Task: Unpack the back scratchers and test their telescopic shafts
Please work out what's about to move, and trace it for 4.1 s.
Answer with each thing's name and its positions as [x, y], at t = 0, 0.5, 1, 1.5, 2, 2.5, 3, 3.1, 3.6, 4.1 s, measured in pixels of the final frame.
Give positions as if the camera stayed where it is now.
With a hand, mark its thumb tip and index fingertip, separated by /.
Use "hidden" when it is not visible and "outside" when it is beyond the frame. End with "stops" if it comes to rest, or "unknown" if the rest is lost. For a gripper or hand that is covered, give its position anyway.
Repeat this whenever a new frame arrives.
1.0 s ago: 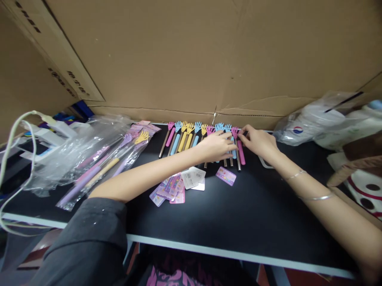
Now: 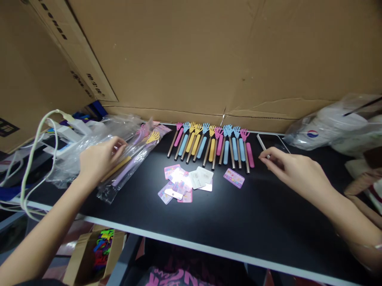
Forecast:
purple claw back scratcher: [176, 155] [202, 157] [223, 161] [222, 164] [203, 172] [203, 176] stops
purple handle grip: hidden hidden [190, 152] [178, 156] [166, 169] [168, 179] [169, 180] [169, 180] [167, 181] [168, 178]
clear plastic sleeve: [122, 149] [195, 158] [214, 157] [220, 163] [282, 147] [184, 160] [95, 142] [104, 142] [104, 142] [113, 136]
left hand: [126, 147]/[124, 147] [192, 149]/[191, 149] [177, 147]/[184, 146] [166, 158]/[171, 156] [154, 172]/[160, 166] [149, 158]/[161, 153] [75, 150]/[90, 138] [71, 149]/[86, 140] [129, 136]/[123, 127] [149, 119]/[137, 117]
right hand: [263, 160]/[263, 159] [218, 166]/[212, 151] [244, 168]/[246, 165] [261, 173]/[265, 166] [311, 161]/[317, 153] [229, 163]/[226, 153] [223, 179]/[218, 168] [220, 179]/[217, 172] [217, 174]/[218, 174] [225, 174]/[223, 172]

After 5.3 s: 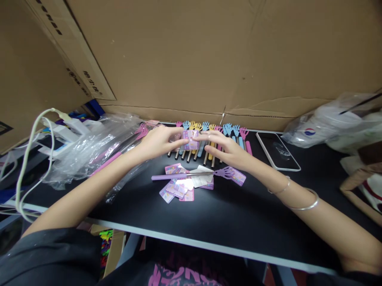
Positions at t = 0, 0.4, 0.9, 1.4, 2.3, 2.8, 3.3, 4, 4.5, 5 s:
purple claw back scratcher: [204, 174] [204, 174] [204, 174] [199, 174] [258, 181] [274, 148] [257, 150] stops
purple handle grip: [169, 177] [169, 177] [169, 177] [169, 177] [174, 181] [147, 160] [154, 158] [259, 149] [268, 153] [260, 154]
clear plastic sleeve: [146, 163] [145, 158] [99, 140] [105, 140] [97, 144] hidden hidden hidden hidden hidden
purple label card: [190, 140] [187, 148] [218, 176] [221, 196] stops
left hand: [189, 140]/[181, 142] [168, 147]/[170, 148] [121, 123]/[120, 124] [133, 123]/[128, 118] [168, 174]/[162, 172] [155, 163]/[153, 157] [158, 161]/[158, 158] [260, 157]/[243, 155] [254, 164]/[258, 161] [191, 148]/[194, 144]
right hand: [204, 148]/[194, 141] [217, 169]/[195, 152] [239, 188]/[219, 173] [206, 178]/[202, 173] [255, 175]/[248, 177] [271, 153]/[261, 157] [262, 154]/[250, 158] [254, 147]/[253, 144] [260, 141]/[262, 139] [254, 147]/[253, 145]

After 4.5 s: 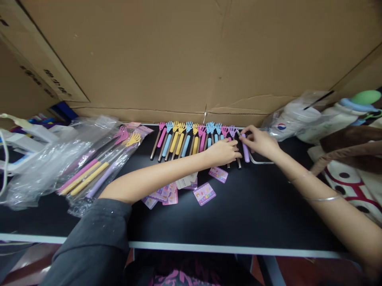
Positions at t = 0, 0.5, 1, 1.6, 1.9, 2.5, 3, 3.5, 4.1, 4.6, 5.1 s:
purple handle grip: [245, 149] [235, 150] stops
yellow claw back scratcher: [121, 152] [120, 152] [119, 152] [186, 159] [201, 156] [180, 155] [179, 166] [173, 167] [184, 161] stops
yellow handle grip: [90, 179] hidden hidden hidden [168, 171] [149, 171] [144, 172] [143, 177] hidden hidden [147, 172]
clear plastic sleeve: [107, 164] [109, 163] [111, 161] [190, 158] [199, 162] [261, 127] [247, 129] [198, 185] [176, 206] [148, 204] [136, 197]
purple label card: hidden hidden hidden [231, 139] [251, 135] hidden hidden [234, 132] [206, 143] [203, 151] [204, 154]
left hand: [236, 159]/[239, 156] [172, 148]/[176, 144] [116, 159]/[113, 155] [178, 157]/[179, 153] [169, 164]/[172, 164] [143, 175]/[146, 177] [134, 172]/[139, 174] [137, 176]/[140, 174] [199, 144]/[194, 147] [197, 148]/[196, 149] [196, 151]/[198, 150]
right hand: [239, 137]/[242, 134] [234, 143]/[233, 142] [232, 152]/[230, 150] [207, 144]/[201, 142] [223, 142]/[218, 140] [284, 111]/[279, 111] [263, 113]/[260, 110] [215, 147]/[212, 142] [197, 157]/[194, 148] [214, 141]/[210, 139] [209, 151]/[210, 147]

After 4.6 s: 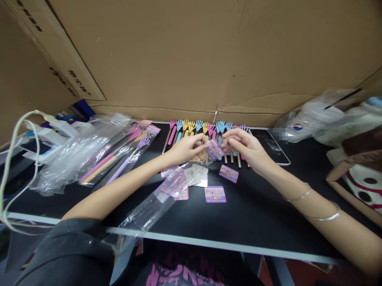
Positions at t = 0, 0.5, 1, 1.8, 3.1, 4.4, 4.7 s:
yellow claw back scratcher: [197, 159] [197, 159] [197, 159] [182, 162] [217, 143] [158, 139] [158, 139]
yellow handle grip: hidden [160, 168] [160, 168] [149, 170] [105, 148] [162, 140] [162, 140]
clear plastic sleeve: [161, 199] [151, 191] [91, 186] [92, 161] [89, 145] hidden hidden
purple label card: [215, 150] [217, 153] [226, 180] hidden [222, 178] stops
clear plastic sleeve: [128, 161] [128, 161] [128, 161] [128, 161] [128, 161] [128, 161] [112, 168]
left hand: [209, 147]/[208, 148] [208, 150]/[210, 148] [136, 134]/[136, 133] [125, 122]/[124, 119] [108, 150]/[109, 147] [152, 139]/[141, 135] [136, 152]/[128, 152]
right hand: [227, 140]/[223, 138] [223, 150]/[223, 146] [227, 176]/[222, 171] [189, 165]/[186, 163] [210, 150]/[207, 150] [212, 142]/[210, 143] [221, 151]/[217, 151]

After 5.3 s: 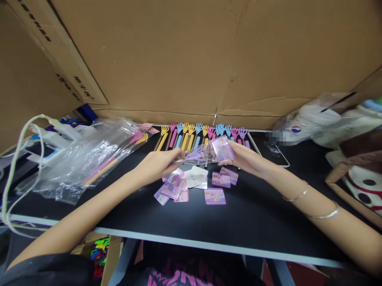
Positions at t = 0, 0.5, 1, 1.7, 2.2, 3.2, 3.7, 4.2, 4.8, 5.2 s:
purple claw back scratcher: [188, 158] [192, 161] [181, 158] [200, 160] [211, 145] [198, 178] [196, 174] [196, 173] [210, 164] [231, 176]
purple handle grip: hidden hidden hidden [171, 177] [178, 158] [173, 184] [169, 181] [169, 178] [174, 172] [190, 184]
clear plastic sleeve: [194, 156] [202, 159] [192, 153] [207, 156] [211, 145] [237, 127] [176, 154] [78, 157] stops
purple label card: [222, 149] [224, 153] [230, 143] [222, 190] stops
left hand: [179, 162]/[180, 158] [183, 167]/[184, 162] [176, 162]/[179, 153] [191, 164]/[195, 148] [157, 151]/[173, 156] [162, 186]/[166, 178] [151, 158]/[151, 154] [79, 140]/[71, 133] [139, 145]/[140, 129] [196, 186]/[184, 186]
right hand: [229, 145]/[217, 147] [226, 155]/[235, 153] [249, 146]/[239, 145] [223, 147]/[217, 146] [240, 133]/[234, 133] [268, 121]/[266, 117] [201, 148]/[197, 143] [190, 174]/[189, 170] [196, 169]/[191, 167] [205, 178]/[207, 178]

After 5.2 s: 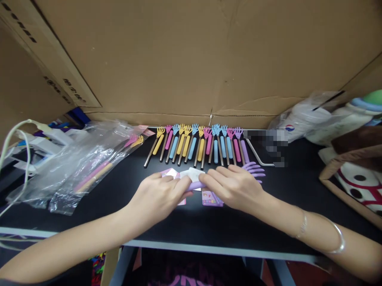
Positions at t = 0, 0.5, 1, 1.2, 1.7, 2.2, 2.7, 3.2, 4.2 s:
purple claw back scratcher: [227, 176] [285, 154] [260, 152] [253, 152] stops
purple handle grip: [186, 187] [125, 164] [130, 163] [134, 163] [139, 158] [222, 150] [273, 146] [264, 154] [263, 156]
pink claw back scratcher: [109, 160] [109, 160] [109, 160] [109, 160] [109, 160] [109, 160] [113, 155] [117, 150] [189, 159]
clear plastic sleeve: [111, 157] [111, 157] [111, 157] [111, 157] [111, 157] [111, 157] [115, 152] [119, 147] [187, 156]
smartphone in white case: [264, 149] [264, 149] [264, 149] [264, 149] [265, 150] [280, 155] stops
left hand: [192, 188]/[181, 188] [126, 174]/[131, 171] [138, 168]/[132, 172] [140, 168]/[134, 172] [145, 162]/[141, 166] [222, 155]/[217, 158] [162, 139]/[161, 139] [124, 154]/[120, 153] [161, 148]/[164, 153]
right hand: [201, 180]/[203, 180] [273, 154]/[269, 151] [260, 151]/[257, 156] [254, 150]/[249, 153] [258, 152]/[255, 143] [237, 160]/[230, 149] [262, 138]/[268, 137] [254, 143]/[256, 141] [213, 159]/[215, 157]

